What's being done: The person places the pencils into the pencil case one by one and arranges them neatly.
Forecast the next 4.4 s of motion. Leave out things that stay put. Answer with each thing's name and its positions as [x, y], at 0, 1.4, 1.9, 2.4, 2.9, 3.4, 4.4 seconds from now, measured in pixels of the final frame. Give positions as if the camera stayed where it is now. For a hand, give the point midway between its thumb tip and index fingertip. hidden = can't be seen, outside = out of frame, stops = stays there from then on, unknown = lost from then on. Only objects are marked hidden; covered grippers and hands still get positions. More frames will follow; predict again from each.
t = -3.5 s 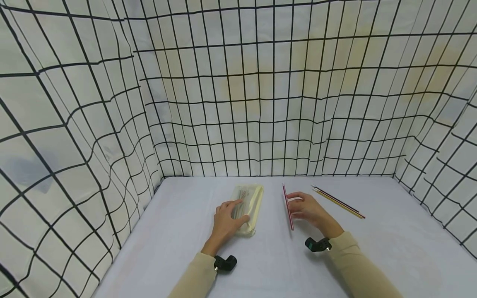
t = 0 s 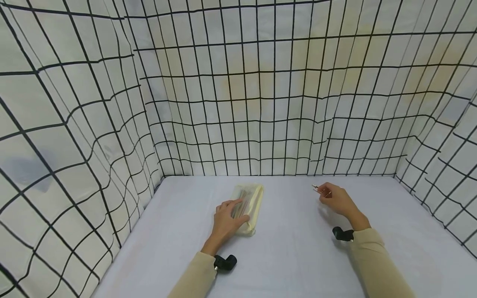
yellow pencil: [317, 191] [317, 191] [317, 191] [317, 191] [338, 207] [338, 207] [331, 199]
right hand: [309, 194] [324, 201] [324, 203] [323, 203] [323, 204] [323, 204] [317, 193]

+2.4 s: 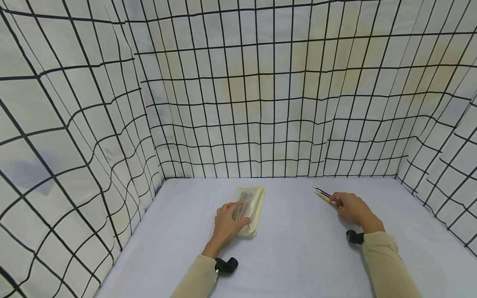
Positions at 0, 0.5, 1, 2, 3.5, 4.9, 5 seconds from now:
yellow pencil: [336, 207] [337, 208] [337, 208] [330, 200] [309, 203] [279, 213] [275, 213]
right hand: [324, 205] [324, 205] [324, 206] [318, 195] [297, 199] [269, 208] [266, 208]

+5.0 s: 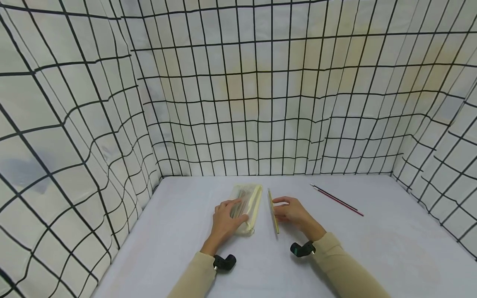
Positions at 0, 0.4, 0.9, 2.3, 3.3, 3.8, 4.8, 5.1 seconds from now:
yellow pencil: [274, 211] [261, 210] [254, 213] hidden hidden hidden hidden hidden
right hand: [264, 206] [252, 205] [246, 202] [292, 193] [321, 198] stops

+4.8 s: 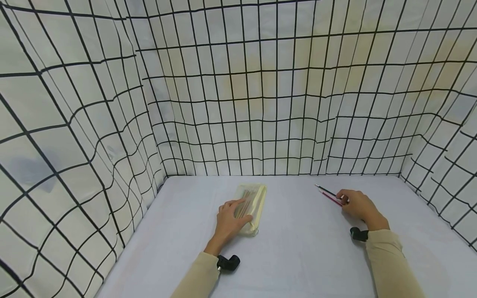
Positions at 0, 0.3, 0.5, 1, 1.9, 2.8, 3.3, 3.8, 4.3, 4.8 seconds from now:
red pencil: [341, 204] [340, 205] [339, 206] [333, 199] [323, 198] [312, 199] [299, 201] [286, 208] [274, 215] [264, 211]
right hand: [330, 203] [327, 202] [323, 200] [320, 193] [311, 191] [301, 191] [290, 194] [277, 202] [264, 207] [254, 203]

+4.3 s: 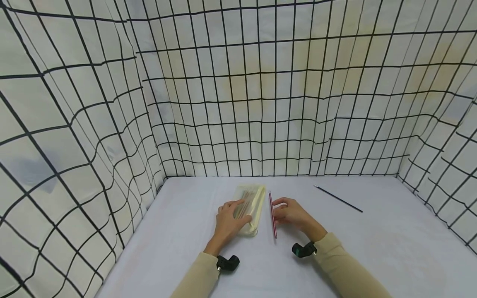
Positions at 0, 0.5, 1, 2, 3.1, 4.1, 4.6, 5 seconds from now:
red pencil: [273, 215] [263, 211] [259, 213] hidden hidden hidden hidden hidden
right hand: [263, 208] [254, 204] [250, 202] [261, 198] [310, 190] [326, 197] [330, 200] [327, 202]

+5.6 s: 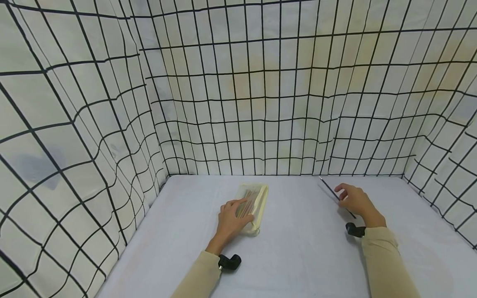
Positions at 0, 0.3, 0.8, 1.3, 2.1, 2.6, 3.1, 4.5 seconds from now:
black pencil: [338, 198] [336, 198] [332, 195] [328, 195] [315, 194] [305, 196] [295, 202] [271, 211]
right hand: [327, 198] [325, 197] [320, 194] [315, 191] [305, 190] [295, 193] [285, 199] [262, 209]

